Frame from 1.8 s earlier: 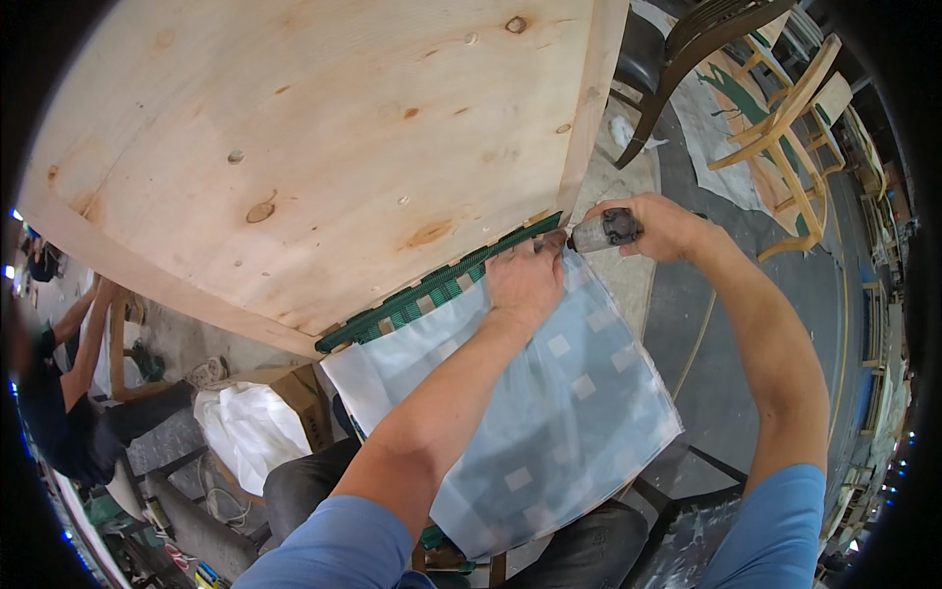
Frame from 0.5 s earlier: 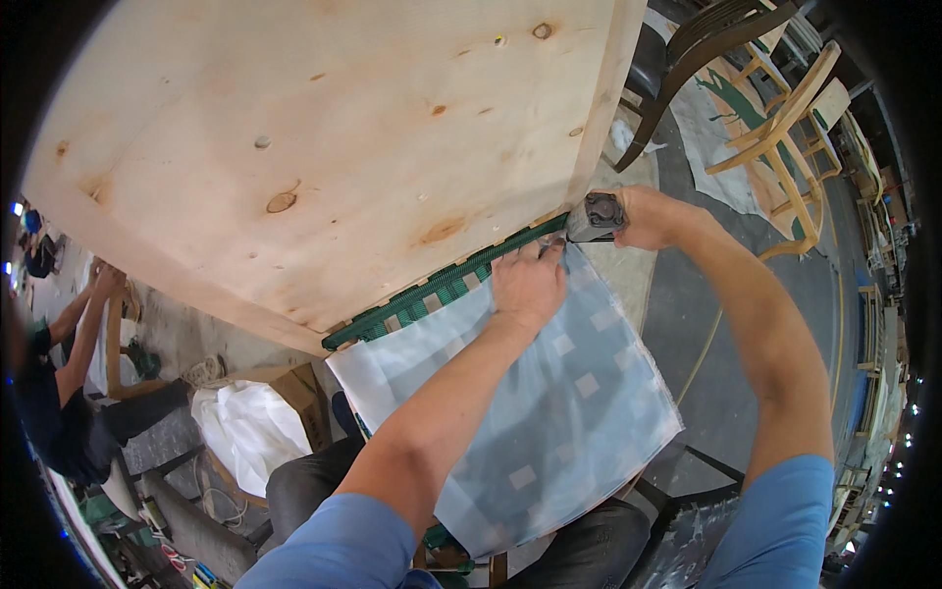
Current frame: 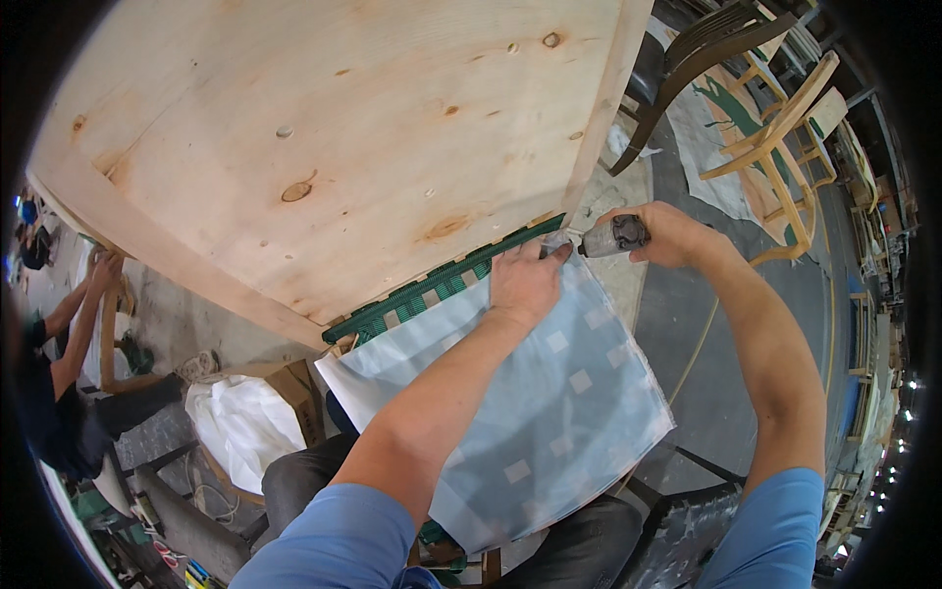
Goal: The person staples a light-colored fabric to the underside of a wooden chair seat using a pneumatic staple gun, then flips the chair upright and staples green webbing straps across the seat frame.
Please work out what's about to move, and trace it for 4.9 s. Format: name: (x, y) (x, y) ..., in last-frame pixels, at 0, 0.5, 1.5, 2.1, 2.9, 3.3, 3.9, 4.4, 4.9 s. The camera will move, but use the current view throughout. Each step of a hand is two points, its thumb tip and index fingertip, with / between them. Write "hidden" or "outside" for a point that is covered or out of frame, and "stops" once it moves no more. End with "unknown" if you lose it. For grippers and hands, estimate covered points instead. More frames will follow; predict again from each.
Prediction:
silver pneumatic staple gun: (612, 236) (599, 240) outside outside (589, 497) (577, 416) (568, 456) stops
light-colored fabric sheet: (524, 389) (521, 391) (522, 410) (517, 409) (500, 402) (487, 428) (498, 433) (500, 416) (521, 419)
left hand: (552, 268)/(567, 249) (555, 268)/(566, 249) (374, 363)/(369, 367) (382, 372)/(384, 370) (354, 374)/(367, 362) (340, 376)/(357, 353) (336, 374)/(368, 350) (384, 414)/(391, 426) (381, 387)/(398, 375)
right hand: (636, 261)/(603, 226) (633, 254)/(590, 228) outside/(651, 560) outside/(622, 584) (611, 464)/(590, 464) (583, 391)/(583, 393) (429, 457)/(438, 455) (435, 462)/(440, 458) (423, 467)/(427, 460)

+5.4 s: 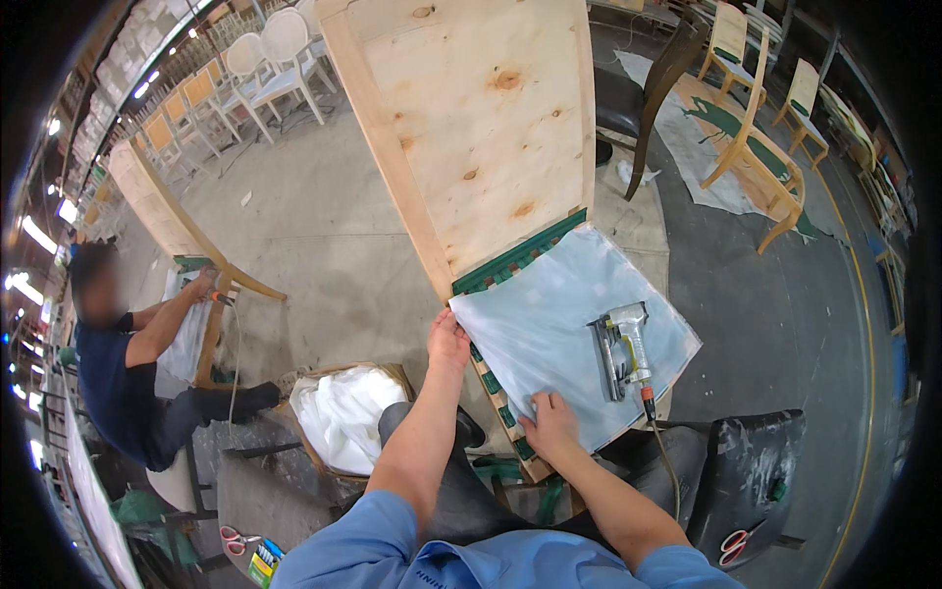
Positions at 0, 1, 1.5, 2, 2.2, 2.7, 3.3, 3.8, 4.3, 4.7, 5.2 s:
silver pneumatic staple gun: (621, 343) (621, 343) (622, 341) (628, 344) (621, 343) (628, 343) (627, 343) (623, 309) (502, 273) (476, 288) (467, 296)
left hand: (451, 308)/(450, 304) (458, 314)/(458, 315) (474, 306)/(477, 314) (473, 310)/(466, 320) (468, 311)/(465, 318) (469, 312)/(468, 322) (476, 316)/(472, 326) (472, 312)/(469, 323) (466, 319)/(461, 328) (471, 319)/(466, 327) (473, 318)/(469, 326)
right hand: (525, 417)/(533, 403) (541, 443)/(536, 423) (617, 392)/(630, 376) (640, 369)/(656, 358) (629, 358)/(646, 346) (627, 343)/(646, 332) (626, 345)/(641, 333) (622, 321)/(621, 293) (513, 299)/(501, 267) (495, 307)/(468, 282) (487, 310)/(460, 290)

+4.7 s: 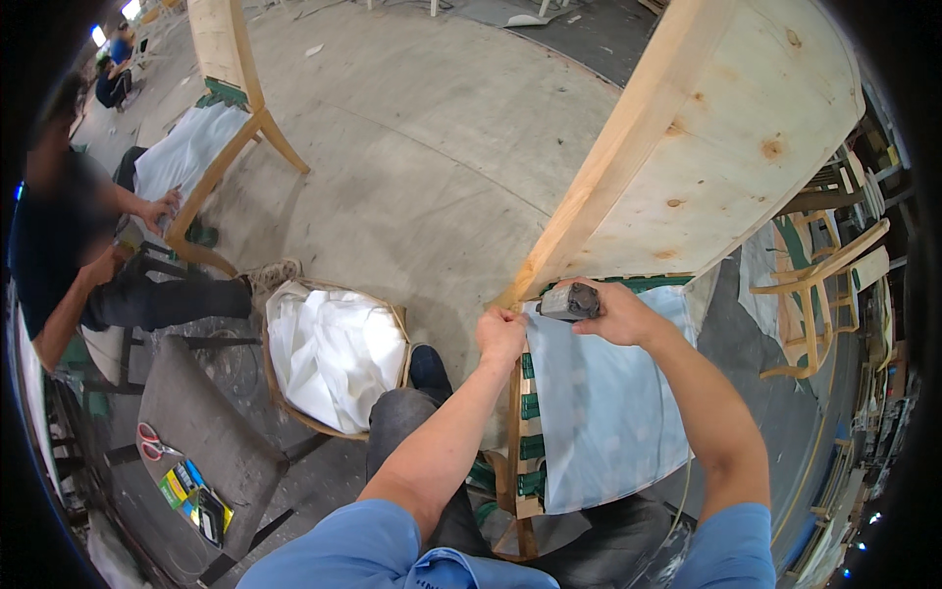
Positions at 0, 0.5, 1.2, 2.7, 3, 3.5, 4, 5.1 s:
silver pneumatic staple gun: (570, 303) (554, 304) (605, 329) (570, 338) (596, 368) (568, 373) (554, 378) (581, 424)
left hand: (525, 316)/(515, 321) (527, 316)/(516, 321) (546, 364)/(541, 371) (537, 374)/(532, 384) (548, 400)/(543, 406) (538, 395)/(530, 402) (536, 395)/(528, 406) (539, 435)/(531, 444)
right hand: (576, 332)/(560, 288) (563, 328)/(544, 289) (603, 363)/(603, 314) (574, 370)/(557, 326) (597, 407)/(585, 360) (572, 408)/(555, 366) (563, 407)/(540, 371) (586, 460)/(572, 417)

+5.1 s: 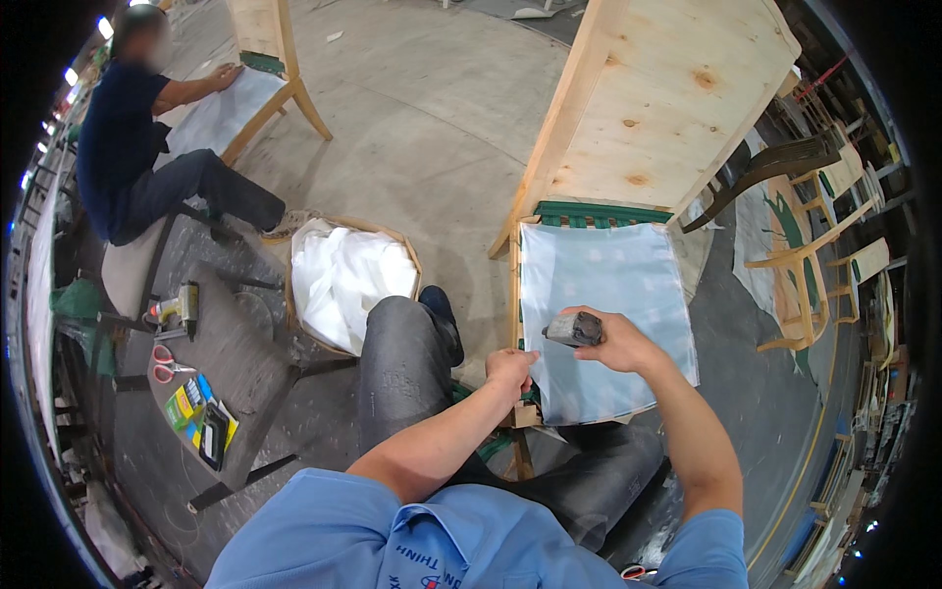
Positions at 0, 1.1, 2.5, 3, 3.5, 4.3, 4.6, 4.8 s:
silver pneumatic staple gun: (574, 330) (582, 327) (548, 363) (553, 365) (616, 382) (583, 390) stops
left hand: (537, 350)/(529, 358) (532, 369)/(525, 382) (527, 375)/(525, 385) (522, 380)/(521, 386) (545, 386)/(539, 391) (523, 399)/(519, 407) (530, 397)/(520, 398) (528, 395)/(524, 399)
right hand: (579, 359)/(564, 316) (581, 353)/(570, 312) (557, 388)/(535, 352) (563, 385)/(543, 349) (609, 408)/(611, 362) (584, 417)/(575, 373) (581, 415)/(572, 371) (577, 415)/(566, 372)

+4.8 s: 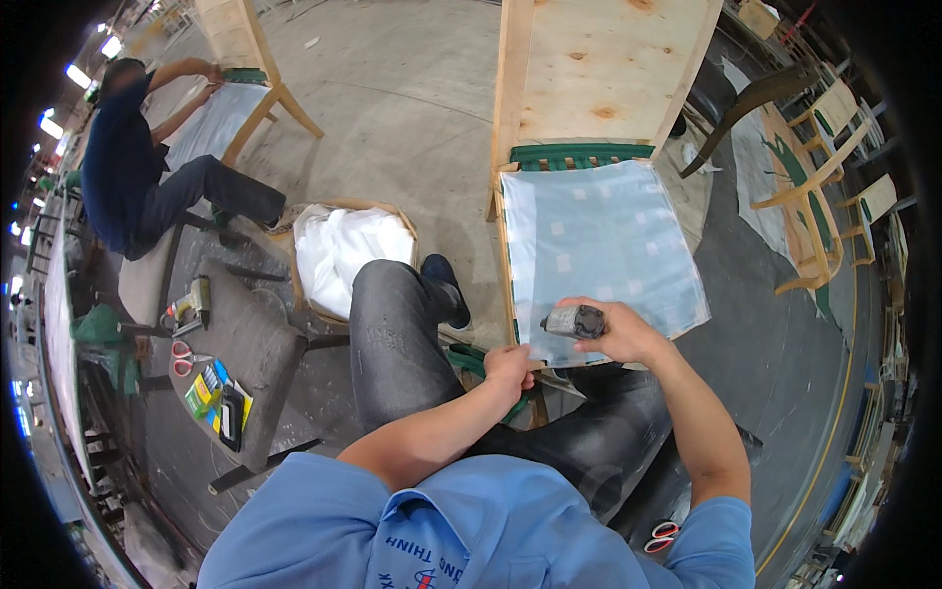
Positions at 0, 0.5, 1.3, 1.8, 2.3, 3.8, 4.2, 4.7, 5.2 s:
silver pneumatic staple gun: (574, 322) (546, 337) (579, 320) (606, 347) (597, 348) (581, 344) (580, 343) (575, 351) (606, 362)
left hand: (530, 342)/(527, 348) (525, 348)/(527, 359) (518, 354)/(519, 369) (531, 353)/(531, 364) (524, 350)/(525, 359) (525, 349)/(526, 349) (527, 350)/(520, 349) (530, 363)/(525, 362) (524, 366)/(516, 366)
right hand: (576, 351)/(558, 307) (559, 357)/(528, 324) (584, 346)/(566, 303) (605, 374)/(596, 327) (596, 375)/(586, 329) (585, 371)/(570, 330) (583, 372)/(568, 329) (579, 377)/(561, 336) (590, 362)/(592, 360)

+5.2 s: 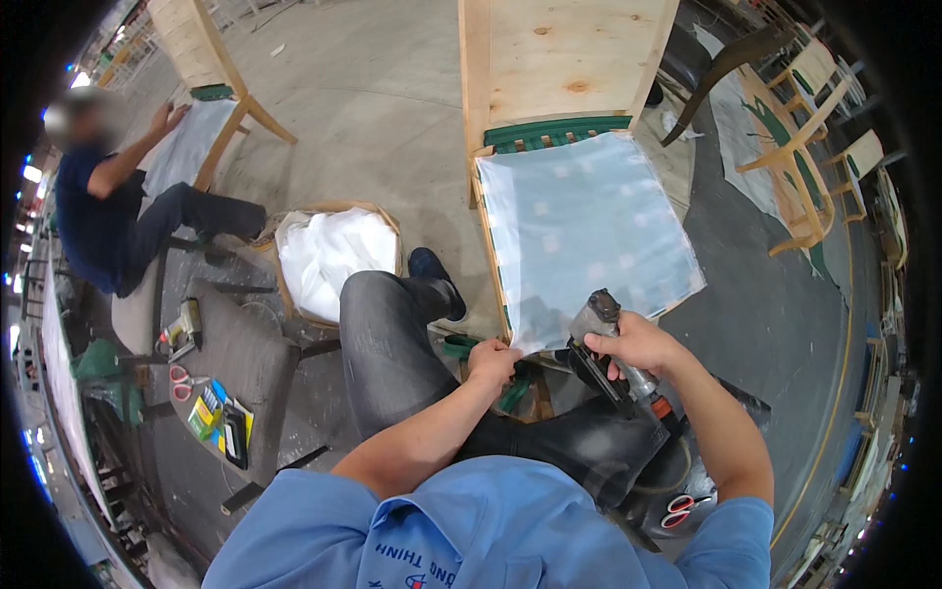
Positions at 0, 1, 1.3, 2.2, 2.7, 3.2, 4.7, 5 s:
silver pneumatic staple gun: (603, 342) (619, 328) (594, 328) (620, 249) (621, 243) (621, 243) (618, 246) (672, 250)
light-colored fabric sheet: (583, 237) (596, 200) (597, 203) (604, 203) (602, 197) (604, 199) (601, 196) (590, 196)
left hand: (521, 353)/(513, 353) (543, 305)/(536, 310) (543, 305)/(538, 310) (542, 297)/(536, 306) (544, 289)/(542, 293) (537, 294)/(537, 278) (537, 307)/(545, 300) (536, 311)/(543, 304)
right hand: (586, 342)/(589, 340) (606, 309)/(604, 317) (574, 312)/(581, 316) (613, 238)/(622, 235) (559, 302)/(565, 286) (557, 296)/(560, 291) (627, 249)/(635, 231) (659, 252)/(664, 237)

